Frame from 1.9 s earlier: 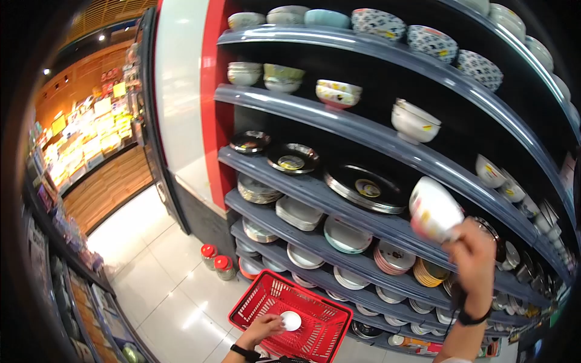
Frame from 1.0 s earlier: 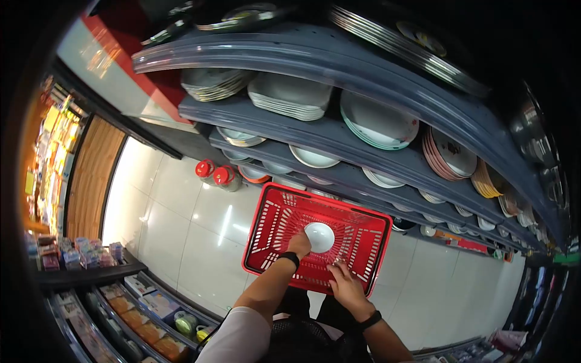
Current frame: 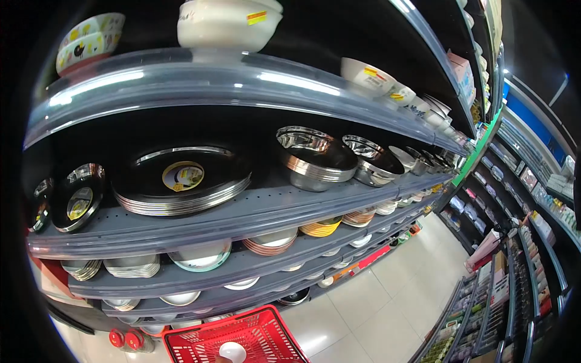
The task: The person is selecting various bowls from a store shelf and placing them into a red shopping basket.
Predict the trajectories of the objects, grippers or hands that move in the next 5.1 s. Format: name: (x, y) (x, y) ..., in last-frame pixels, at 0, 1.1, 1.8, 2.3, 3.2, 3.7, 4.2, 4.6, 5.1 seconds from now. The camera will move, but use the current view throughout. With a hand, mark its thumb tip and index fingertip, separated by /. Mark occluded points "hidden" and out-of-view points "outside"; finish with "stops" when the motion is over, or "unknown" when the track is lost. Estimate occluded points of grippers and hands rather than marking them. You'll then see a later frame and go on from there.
blue and white floral bowl: (417, 108) (417, 108) (434, 104) (413, 240) (233, 348) (259, 344) (254, 353) stops
left hand: (234, 347)/(229, 344) (426, 219)/(418, 210) (402, 275)/(395, 268) (395, 277)/(379, 271) (235, 359)/(225, 362) (255, 352)/(246, 353) (247, 357)/(239, 357) (244, 360)/outside (244, 361)/outside
right hand: outside (448, 121)/(450, 111) (444, 116)/(445, 111) (425, 240)/(428, 237) (301, 347)/(290, 344) (306, 335)/(297, 330) (313, 336)/(304, 330) (317, 335)/(309, 330) (331, 322)/(323, 316)

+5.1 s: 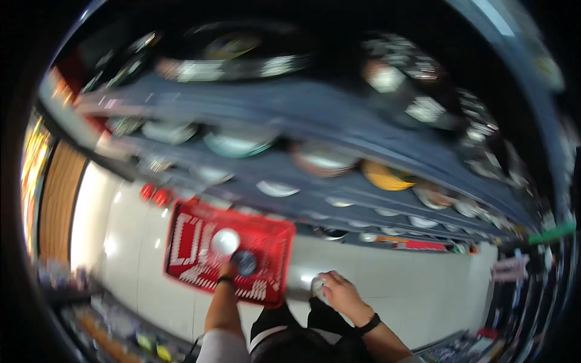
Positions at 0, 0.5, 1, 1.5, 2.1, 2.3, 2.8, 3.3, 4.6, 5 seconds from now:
white bowl with green label: (566, 160) (566, 160) (566, 160) (567, 160) (562, 150) (567, 152) hidden (474, 258) (255, 253) (255, 259)
left hand: (236, 263)/(234, 265) (273, 270)/(270, 261) (397, 286)/(390, 281) (406, 274)/(401, 267) (437, 271)/(430, 263) (466, 257)/(463, 248) (557, 244)/(550, 227) (482, 277)/(470, 251) (224, 261)/(216, 258) (232, 264)/(229, 260)
right hand: (322, 286)/(320, 274) (512, 240)/(519, 229) (568, 182)/(573, 176) unknown

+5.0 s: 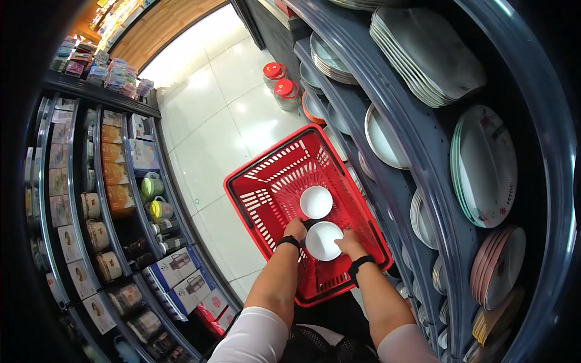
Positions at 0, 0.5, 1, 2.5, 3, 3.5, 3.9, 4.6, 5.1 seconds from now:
white bowl with green label: (324, 240) (312, 237) (312, 233) hidden hidden hidden hidden (324, 339) hidden
white bowl with blue rim stripe: hidden hidden hidden hidden hidden hidden hidden outside (317, 247)
left hand: (299, 224)/(299, 216) (299, 219)/(300, 220) (297, 220)/(295, 216) outside unknown
right hand: (333, 239)/(341, 232) (320, 234)/(329, 227) (316, 237)/(331, 223) unknown

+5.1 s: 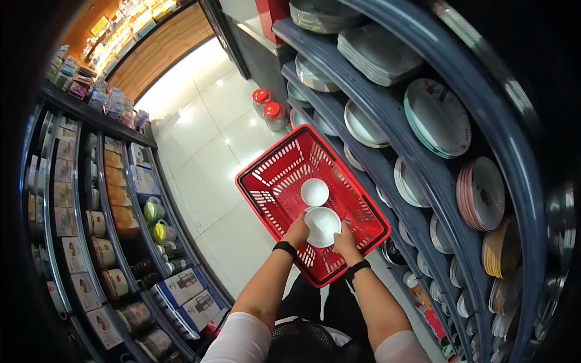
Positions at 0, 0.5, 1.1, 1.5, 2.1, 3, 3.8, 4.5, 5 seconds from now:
small patterned bowl with pink base: (314, 191) (314, 191) (314, 191) (314, 191) (314, 191) (331, 194) hidden hidden hidden
left hand: (304, 224)/(305, 211) (302, 224)/(293, 220) (305, 220)/(294, 218) (299, 217)/(291, 213) (309, 199)/(299, 200) (319, 208)/(329, 185) unknown
right hand: (334, 231)/(336, 222) (328, 224)/(334, 218) (325, 221)/(331, 221) (327, 220)/(330, 222) (326, 224)/(327, 223) (356, 243)/(344, 216) unknown

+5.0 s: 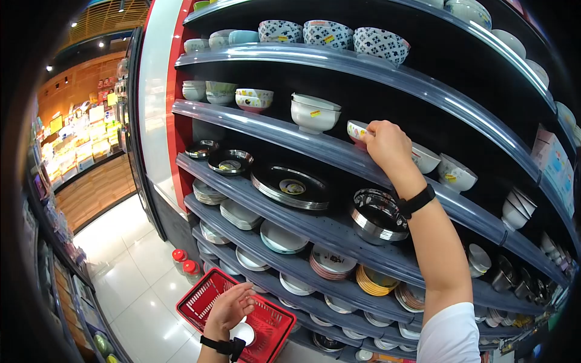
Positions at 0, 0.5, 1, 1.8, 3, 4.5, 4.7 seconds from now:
small patterned bowl with pink base: (237, 316) (237, 316) (237, 316) (229, 307) (336, 201) (370, 116) (369, 115)
left hand: (239, 286)/(247, 283) (227, 295)/(232, 294) (229, 298)/(219, 297) (223, 307)/(221, 305) (324, 175)/(329, 180) (369, 125)/(364, 132) (366, 128)/(361, 132)
right hand: (362, 133)/(368, 132) (318, 227)/(321, 218) (266, 344)/(265, 339) (268, 334)/(267, 329) (377, 220)/(378, 210) (376, 128)/(381, 119) (377, 122)/(379, 121)

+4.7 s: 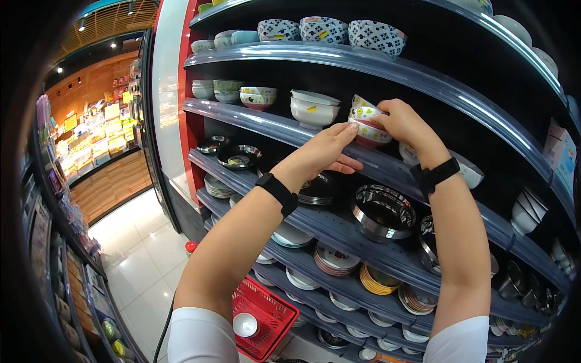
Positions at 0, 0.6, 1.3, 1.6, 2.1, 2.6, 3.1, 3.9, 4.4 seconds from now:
white bowl with blue rim stripe: (245, 325) (245, 325) (245, 325) (247, 323) (244, 309) (327, 328) (512, 317) (554, 235) (542, 232)
left hand: (356, 122)/(356, 127) (243, 194)/(262, 200) (242, 321)/(233, 316) (235, 315)/(236, 314) (234, 311)/(236, 306) (312, 335)/(317, 329) (490, 316)/(490, 310) (524, 280)/(519, 285) (438, 307)/(440, 307)
right hand: (372, 117)/(377, 116) (356, 174)/(358, 166) (266, 334)/(267, 332) (280, 331)/(283, 329) (275, 335)/(275, 327) (344, 348)/(332, 335) (511, 341)/(517, 333) (556, 243)/(560, 241) (544, 237)/(549, 231)

